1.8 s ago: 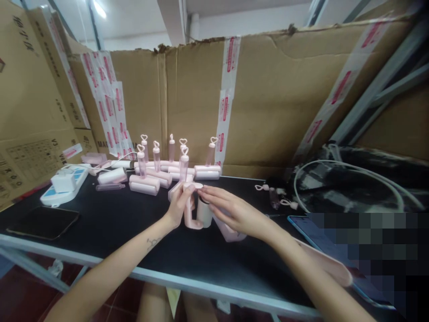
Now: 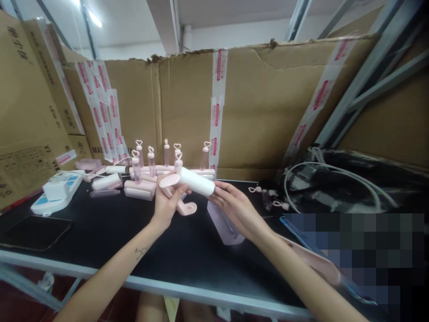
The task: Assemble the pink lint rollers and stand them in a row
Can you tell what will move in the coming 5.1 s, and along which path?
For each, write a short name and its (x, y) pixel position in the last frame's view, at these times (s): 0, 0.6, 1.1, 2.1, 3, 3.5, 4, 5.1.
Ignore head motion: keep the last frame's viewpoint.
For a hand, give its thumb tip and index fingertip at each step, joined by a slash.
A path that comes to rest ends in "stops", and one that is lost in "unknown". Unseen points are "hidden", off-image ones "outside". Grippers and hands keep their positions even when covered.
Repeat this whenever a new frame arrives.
white adhesive roll: (197, 182) (193, 182) (202, 197) (195, 225) (206, 214) (196, 211) (200, 218) (233, 195)
pink roller frame: (176, 194) (176, 197) (177, 202) (185, 212) (199, 214) (202, 218) (207, 225) (247, 192)
left hand: (187, 185)/(174, 173) (183, 182)/(174, 174) (181, 182)/(179, 178) (192, 200)/(196, 194) (213, 232)/(201, 192) (205, 229)/(204, 203) (205, 240)/(206, 215) (218, 221)/(205, 186)
right hand: (216, 185)/(214, 185) (208, 195)/(207, 181) (214, 195)/(215, 180) (201, 224)/(201, 213) (199, 211)/(202, 201) (215, 218)/(204, 201) (215, 224)/(209, 217) (237, 181)/(233, 168)

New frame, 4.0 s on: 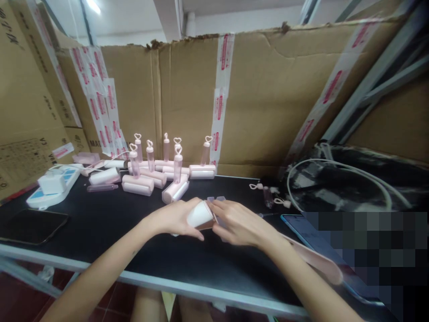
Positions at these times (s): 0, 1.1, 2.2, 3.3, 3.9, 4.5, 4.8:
white adhesive roll: (199, 215) (234, 191) (216, 228) (219, 232) (211, 223) stops
pink roller frame: (206, 222) (250, 189) (222, 218) (220, 221) (211, 212) stops
translucent purple roller cover: (218, 202) (227, 219) (224, 239) (219, 238) (211, 228) stops
translucent pink handle tube: (268, 198) (268, 198) (268, 198) (258, 192) (217, 189) (223, 203) (219, 198)
left hand: (204, 236)/(205, 211) (218, 217)/(205, 181) (208, 243)/(205, 201) (208, 230)/(209, 214) (202, 217)/(202, 207) (205, 223)/(202, 212) (205, 219)/(203, 211)
right hand: (215, 220)/(209, 213) (239, 176)/(235, 163) (213, 216)/(198, 199) (257, 194)/(264, 186) (212, 200)/(215, 195) (215, 215)/(215, 209) (217, 214)/(212, 205)

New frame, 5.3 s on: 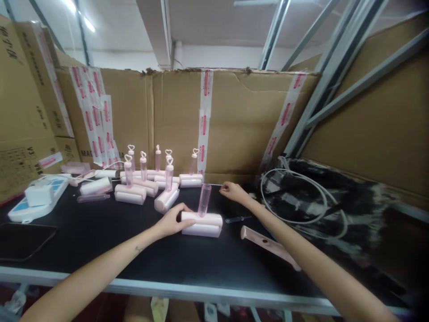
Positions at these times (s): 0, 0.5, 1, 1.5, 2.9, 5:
white adhesive roll: (201, 229) (200, 229) (200, 229) (200, 230) (192, 184) (216, 182)
pink roller frame: (202, 219) (201, 219) (202, 219) (201, 220) (192, 179) (217, 177)
translucent purple roller cover: (201, 233) (199, 232) (200, 233) (199, 233) (192, 186) (218, 184)
translucent pink handle tube: (204, 200) (203, 200) (204, 201) (203, 202) (198, 166) (218, 165)
pink heart-loop cap: (223, 188) (207, 180) (208, 180) (207, 183) (199, 155) (221, 152)
pink lint roller with heart handle: (167, 198) (167, 198) (167, 198) (167, 198) (180, 196) (194, 185)
left hand: (194, 222)/(191, 215) (195, 221)/(190, 215) (195, 222)/(191, 216) (196, 222)/(192, 216) (168, 202)/(174, 190) unknown
right hand: (217, 184)/(218, 185) (208, 186)/(206, 181) (205, 184)/(201, 180) (205, 185)/(200, 188) (196, 186)/(201, 174) (196, 189)/(198, 180)

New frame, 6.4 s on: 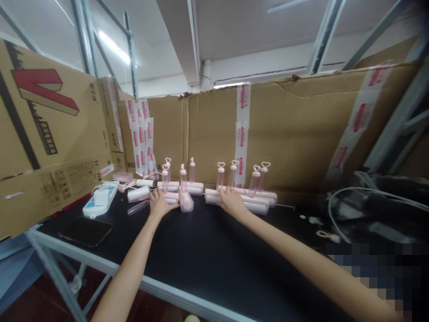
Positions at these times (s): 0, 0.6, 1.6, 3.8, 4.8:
white adhesive roll: (138, 194) (138, 194) (138, 194) (207, 209) (207, 214)
pink roller frame: (328, 281) (328, 281) (316, 288) (364, 250) (253, 241)
translucent purple roller cover: (137, 207) (137, 207) (158, 212) (214, 217) (238, 218)
pink lint roller with heart handle: (186, 201) (192, 199) (195, 195) stops
left hand: (178, 203)/(162, 189) (169, 203)/(159, 187) (157, 213)/(155, 208) (218, 212)/(212, 206) (207, 196)/(202, 194)
right hand: (215, 200)/(216, 191) (196, 203)/(196, 194) (312, 287)/(308, 280) (258, 229)/(265, 240) (246, 214)/(245, 201)

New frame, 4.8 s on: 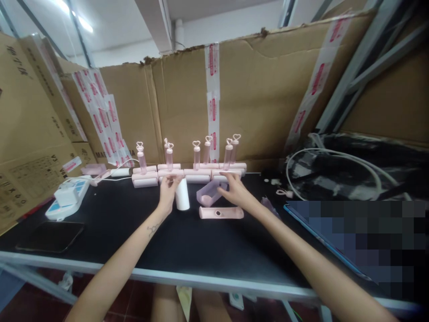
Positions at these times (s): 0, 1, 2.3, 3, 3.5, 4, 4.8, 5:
white adhesive roll: (182, 194) (196, 196) (192, 197) (193, 186) (199, 192) (240, 182) (212, 215) (209, 215)
pink roller frame: (221, 213) (221, 213) (221, 213) (221, 213) (221, 213) (226, 216) (198, 207) (197, 207)
translucent purple roller cover: (210, 192) (211, 201) stops
left hand: (181, 176)/(176, 175) (205, 196)/(200, 186) (201, 197)/(197, 181) (189, 185)/(180, 174) (197, 199)/(186, 188) (204, 227)/(206, 212) (207, 195)/(204, 185) (205, 196)/(204, 186)
right hand: (218, 187)/(218, 174) (208, 186)/(201, 177) (203, 203)/(194, 198) (214, 180)/(193, 186) (213, 184)/(197, 182) (256, 170)/(251, 174) (217, 212)/(219, 202) (215, 214)/(218, 204)

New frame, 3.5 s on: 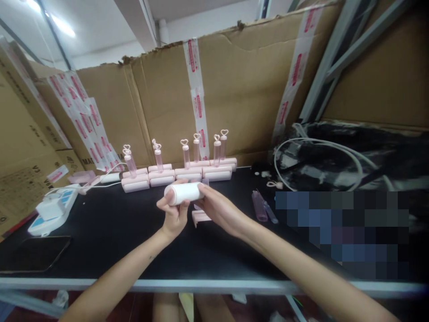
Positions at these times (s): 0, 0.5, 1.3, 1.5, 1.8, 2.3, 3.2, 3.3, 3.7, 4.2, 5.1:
white adhesive roll: (184, 193) (227, 179) (201, 215) (199, 216) (194, 215) (190, 216) (196, 212) (196, 212) (192, 212) (203, 189) (199, 209)
pink roller frame: (204, 216) (215, 215) (185, 208) (184, 209) (187, 202) (183, 199) (203, 216) (203, 217) (202, 210) (211, 185) (202, 202)
translucent purple roller cover: (201, 202) (201, 202) (201, 202) (201, 202) (201, 202) (201, 202) (201, 202) (201, 202) (201, 202) (189, 190) (206, 217)
left hand: (185, 200)/(173, 190) (195, 228)/(197, 212) (195, 195)/(193, 184) (193, 196)/(192, 185) (205, 228)/(195, 187) (189, 199)/(190, 189) (196, 225)/(201, 203) (196, 228)/(200, 205) (190, 223)/(195, 203) (197, 206)/(187, 179) (197, 218)/(188, 193)
right hand: (199, 183)/(185, 182) (242, 166)/(238, 170) (205, 212)/(206, 202) (204, 214)/(205, 204) (203, 222)/(193, 211) (191, 210)/(186, 192) (209, 216)/(208, 215) (210, 218)/(210, 218) (207, 227)/(199, 208) (208, 182)/(208, 175) (196, 206)/(192, 198)

